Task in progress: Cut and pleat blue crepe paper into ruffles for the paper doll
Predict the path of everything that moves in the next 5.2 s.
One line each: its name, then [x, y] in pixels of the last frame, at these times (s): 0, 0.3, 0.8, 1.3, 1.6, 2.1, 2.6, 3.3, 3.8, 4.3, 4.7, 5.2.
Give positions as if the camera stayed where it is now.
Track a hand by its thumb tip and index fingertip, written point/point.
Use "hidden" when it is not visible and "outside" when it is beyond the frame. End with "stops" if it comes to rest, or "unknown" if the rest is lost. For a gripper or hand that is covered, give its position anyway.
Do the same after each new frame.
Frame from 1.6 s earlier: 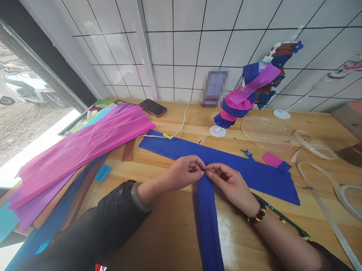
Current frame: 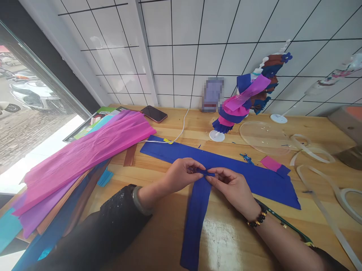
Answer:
narrow blue crepe paper strip: [195, 218] [195, 217] [197, 211] [200, 207] [200, 206] [206, 206] [204, 208] [207, 213] stops

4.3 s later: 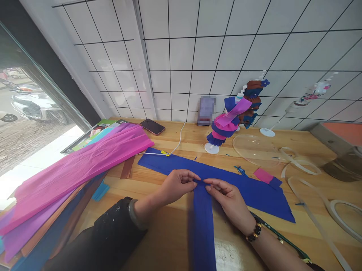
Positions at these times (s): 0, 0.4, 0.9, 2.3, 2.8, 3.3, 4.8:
narrow blue crepe paper strip: [204, 227] [204, 227] [204, 227] [203, 229] [202, 228] [201, 228] [197, 231]
left hand: [198, 185]/[200, 182] [196, 185]/[201, 183] [194, 185]/[201, 185] [200, 189]/[200, 189] [200, 188]/[200, 188] stops

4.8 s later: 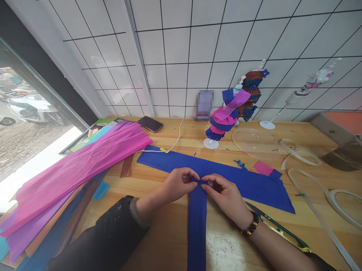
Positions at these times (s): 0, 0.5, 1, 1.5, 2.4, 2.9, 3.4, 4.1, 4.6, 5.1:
narrow blue crepe paper strip: [197, 225] [198, 223] [200, 222] [198, 222] [190, 216] [188, 215] [188, 215] [193, 218] [190, 216] [193, 220]
left hand: [198, 185]/[199, 181] [199, 182]/[201, 177] [199, 181]/[202, 180] [204, 187]/[203, 179] [197, 178]/[200, 173] [197, 177]/[200, 173] [198, 177]/[200, 175] [199, 178]/[202, 175] [198, 176]/[201, 175] [200, 181]/[205, 178]
right hand: [203, 185]/[201, 182] [205, 183]/[203, 181] [206, 182]/[204, 181] [205, 183]/[203, 181] [208, 185]/[203, 175] [208, 184]/[203, 174] [210, 184]/[204, 181] [212, 181]/[210, 180] [213, 180]/[210, 173] [207, 184]/[206, 174]

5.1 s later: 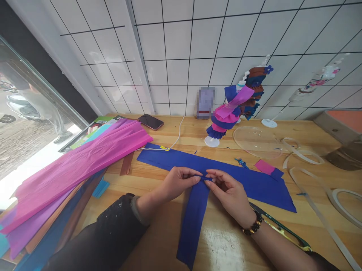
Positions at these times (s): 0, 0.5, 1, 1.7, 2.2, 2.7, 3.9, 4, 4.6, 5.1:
left hand: [201, 179]/[205, 177] [204, 183]/[204, 176] [201, 180]/[203, 180] [202, 182]/[202, 178] [200, 179]/[200, 176] [198, 178]/[200, 175] [199, 178]/[199, 174] [198, 178]/[199, 173] [203, 182]/[202, 176] [200, 182]/[202, 180]
right hand: [208, 182]/[207, 172] [209, 181]/[207, 173] [206, 182]/[205, 173] [206, 183]/[202, 178] [208, 181]/[205, 176] [210, 181]/[205, 177] [207, 183]/[203, 179] [206, 184]/[203, 180] [207, 182]/[205, 181] [206, 183]/[203, 177]

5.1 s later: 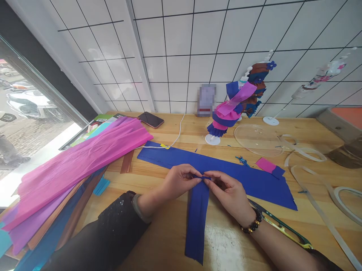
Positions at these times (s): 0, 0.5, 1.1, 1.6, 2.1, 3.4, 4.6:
narrow blue crepe paper strip: [197, 218] [202, 218] [200, 218] [199, 215] [198, 214] [199, 214] [200, 211]

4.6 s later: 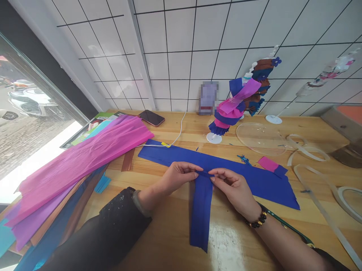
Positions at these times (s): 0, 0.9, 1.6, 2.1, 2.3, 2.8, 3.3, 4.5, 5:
narrow blue crepe paper strip: [201, 209] [202, 212] [207, 213] [207, 217] [207, 217] [201, 213] [196, 209] stops
left hand: [200, 175]/[203, 171] [202, 177]/[201, 172] [201, 179]/[206, 178] [202, 179]/[205, 172] [203, 180]/[205, 169] [202, 175]/[202, 166] [202, 175]/[200, 166] [202, 179]/[204, 173] [200, 177]/[202, 172]

